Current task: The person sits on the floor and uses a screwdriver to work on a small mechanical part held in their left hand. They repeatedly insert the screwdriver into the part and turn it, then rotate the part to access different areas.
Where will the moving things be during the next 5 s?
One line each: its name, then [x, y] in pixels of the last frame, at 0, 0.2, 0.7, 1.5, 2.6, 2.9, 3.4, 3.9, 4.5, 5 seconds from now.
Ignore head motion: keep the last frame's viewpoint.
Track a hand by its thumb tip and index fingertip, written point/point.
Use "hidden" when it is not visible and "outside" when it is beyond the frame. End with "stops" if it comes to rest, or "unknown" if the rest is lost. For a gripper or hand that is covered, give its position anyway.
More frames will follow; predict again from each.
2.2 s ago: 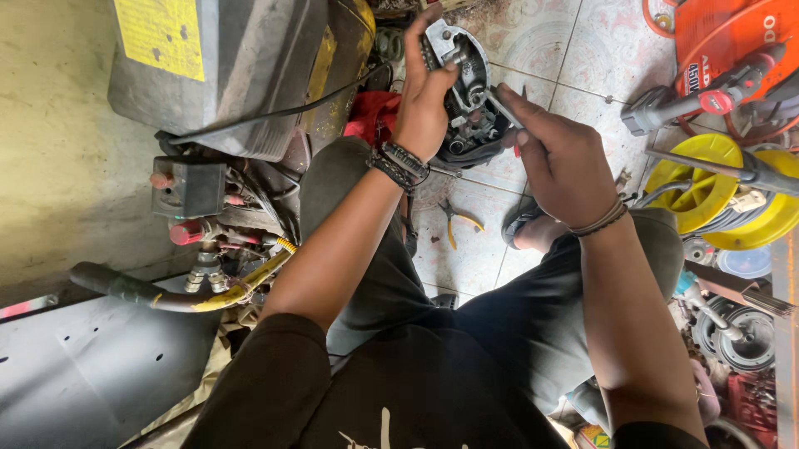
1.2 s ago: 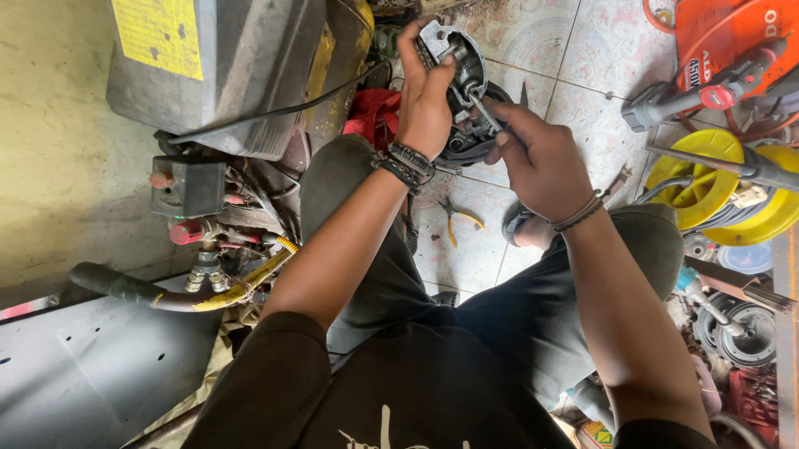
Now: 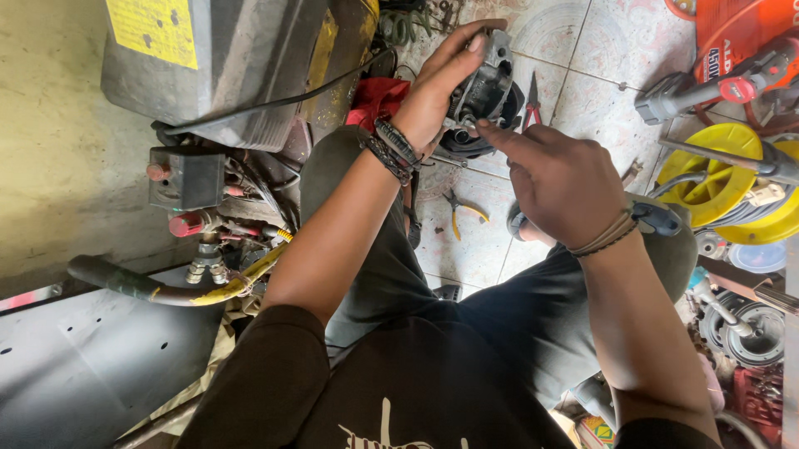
gray cast metal housing: [484, 80] [481, 78] [478, 79] [483, 79] [483, 75] [482, 75] [480, 72] [466, 58] stops
blue-handled screwdriver-like tool: [574, 175] [574, 175] [573, 173] [575, 172] [571, 173] [569, 175] [568, 171] [554, 174] [551, 171] [546, 170]
left hand: [478, 45]/[503, 24] [472, 42]/[493, 22] [469, 41]/[487, 25] [476, 44]/[495, 29] [472, 40]/[496, 22] [470, 40]/[489, 21] [463, 38]/[475, 18] [442, 34]/[446, 6] [433, 33]/[439, 3] [440, 38]/[444, 6]
right hand: [522, 159]/[481, 125] [521, 159]/[483, 126] [522, 165]/[481, 126] [518, 160]/[479, 124] [511, 161]/[474, 121] [515, 161]/[472, 119] [513, 155]/[477, 110] [510, 153]/[478, 107] [509, 150]/[482, 102] [504, 143]/[478, 97]

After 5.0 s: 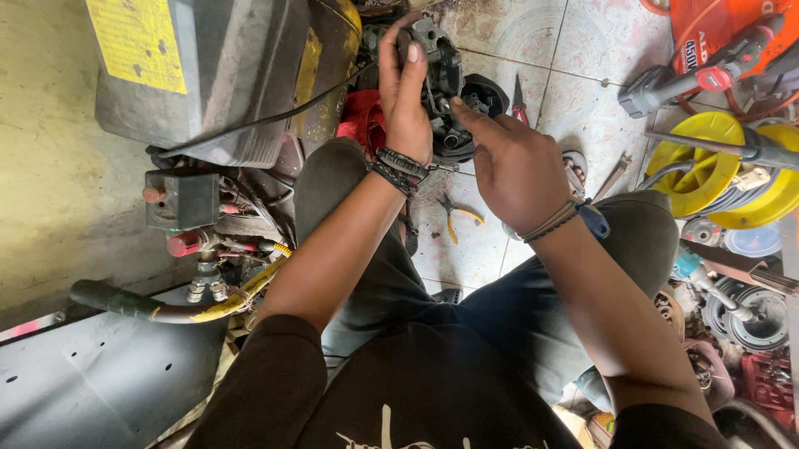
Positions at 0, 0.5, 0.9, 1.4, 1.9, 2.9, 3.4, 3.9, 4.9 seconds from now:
gray cast metal housing: [437, 65] [435, 63] [437, 63] [437, 63] [424, 63] [413, 61] [411, 59] [416, 59] [455, 71]
blue-handled screwdriver-like tool: [527, 168] [524, 168] [470, 131] [471, 133] [463, 130] [456, 128] [454, 127] [460, 128] [540, 164]
left hand: [414, 50]/[416, 19] [406, 48]/[414, 15] [405, 44]/[411, 17] [409, 54]/[412, 16] [393, 52]/[398, 12] [380, 52]/[380, 17] [377, 51]/[374, 15] [385, 55]/[376, 18] [438, 55]/[436, 21]
right hand: [485, 145]/[455, 103] [487, 143]/[457, 111] [478, 143]/[456, 109] [476, 143]/[457, 111] [468, 140]/[449, 107] [463, 137]/[443, 103] [459, 136]/[441, 104] [463, 137]/[447, 103] [502, 142]/[467, 104]

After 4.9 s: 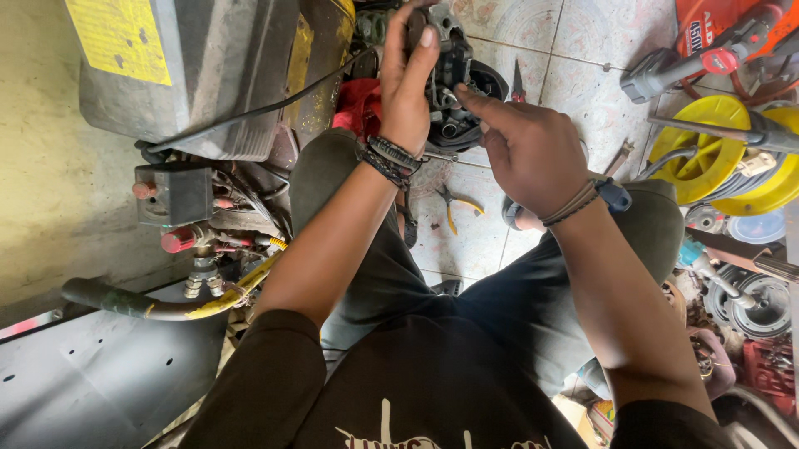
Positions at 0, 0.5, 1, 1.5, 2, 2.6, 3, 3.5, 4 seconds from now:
gray cast metal housing: [448, 56] [443, 55] [442, 57] [454, 66] [450, 65] [460, 73] [460, 76] [458, 77] [462, 86]
blue-handled screwdriver-like tool: [537, 152] [546, 154] [549, 150] [548, 152] [547, 150] [552, 152] [555, 154] [555, 155] [560, 160]
left hand: [429, 39]/[427, 4] [423, 33]/[424, 3] [419, 32]/[423, 3] [439, 41]/[445, 15] [435, 39]/[442, 12] [448, 43]/[458, 17] [449, 42]/[462, 18] [449, 45]/[460, 20] [456, 53]/[471, 33]
right hand: [498, 130]/[460, 91] [498, 129]/[461, 92] [503, 128]/[467, 95] [496, 132]/[458, 101] [500, 132]/[460, 99] [501, 133]/[462, 103] [509, 136]/[469, 105] [503, 137]/[463, 108] [505, 141]/[465, 118]

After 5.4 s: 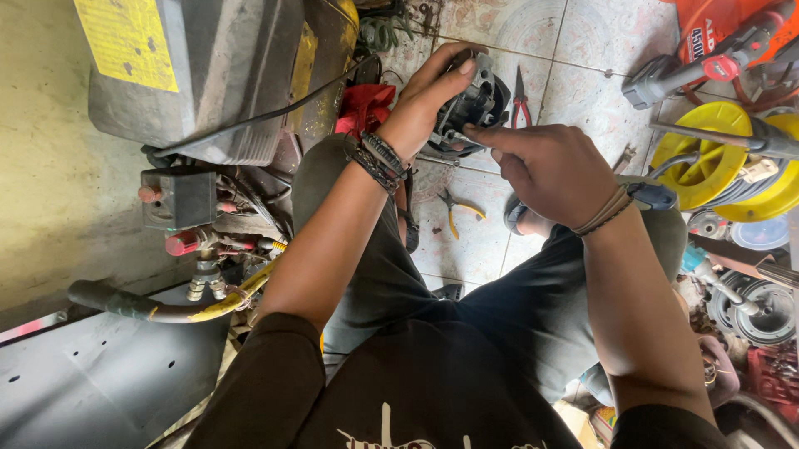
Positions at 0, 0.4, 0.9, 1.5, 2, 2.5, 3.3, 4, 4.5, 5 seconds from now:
gray cast metal housing: [471, 102] [471, 102] [472, 101] [472, 100] [474, 102] [468, 96] [460, 79] [443, 65] [440, 61] [456, 73]
blue-handled screwdriver-like tool: [562, 170] [564, 170] [562, 169] [564, 168] [563, 168] [565, 166] [556, 162] [550, 158] [550, 158] [562, 161]
left hand: [468, 67]/[481, 50] [470, 68]/[487, 54] [471, 69]/[485, 54] [470, 67]/[483, 48] [472, 68]/[485, 55] [466, 63]/[478, 49] [450, 49]/[460, 28] [418, 38]/[430, 30] [410, 35]/[423, 17] [438, 44]/[446, 22]
right hand: [507, 153]/[469, 131] [510, 155]/[469, 134] [506, 152]/[466, 133] [509, 151]/[471, 131] [506, 151]/[467, 129] [506, 147]/[469, 125] [500, 142]/[466, 112] [502, 143]/[465, 103] [502, 145]/[466, 106] [507, 147]/[466, 116]

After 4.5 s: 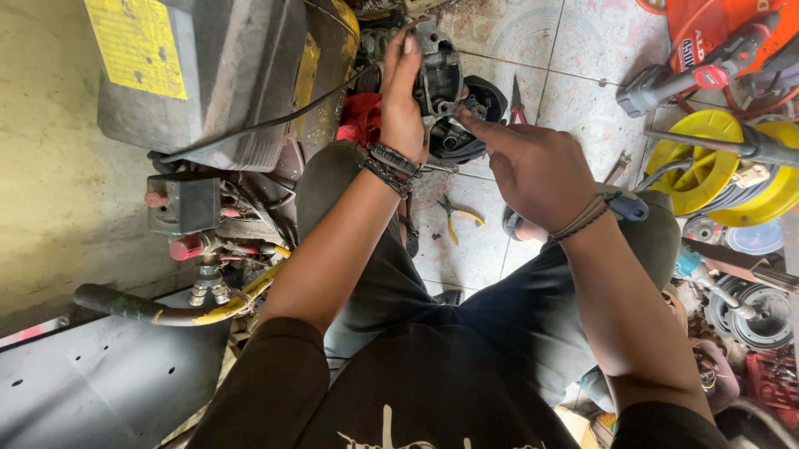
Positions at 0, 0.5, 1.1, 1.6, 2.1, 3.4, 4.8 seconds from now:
gray cast metal housing: [438, 71] [454, 82] [459, 85] [455, 80] [441, 73] [417, 61] [415, 85]
blue-handled screwdriver-like tool: [546, 163] [557, 166] [558, 171] [547, 171] [536, 174] [471, 125] [457, 128]
left hand: [409, 46]/[421, 30] [436, 55]/[443, 34] [441, 59]/[448, 37] [433, 58]/[442, 33] [415, 54]/[420, 29] [388, 44]/[383, 23] [379, 77]/[393, 73]
right hand: [498, 151]/[464, 114] [503, 153]/[463, 123] [499, 157]/[462, 123] [493, 155]/[457, 117] [487, 155]/[452, 114] [477, 138]/[456, 94] [465, 148]/[448, 99]

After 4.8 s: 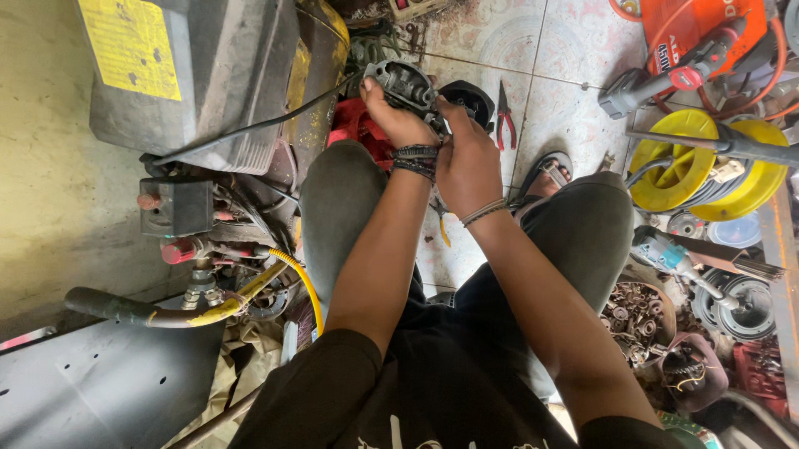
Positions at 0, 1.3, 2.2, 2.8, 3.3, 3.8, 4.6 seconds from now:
left hand: [371, 81]/[384, 77] [383, 77]/[379, 67] [383, 79]/[383, 69] [381, 81]/[379, 71] [386, 76]/[380, 68] [383, 86]/[375, 82] [383, 79]/[370, 71]

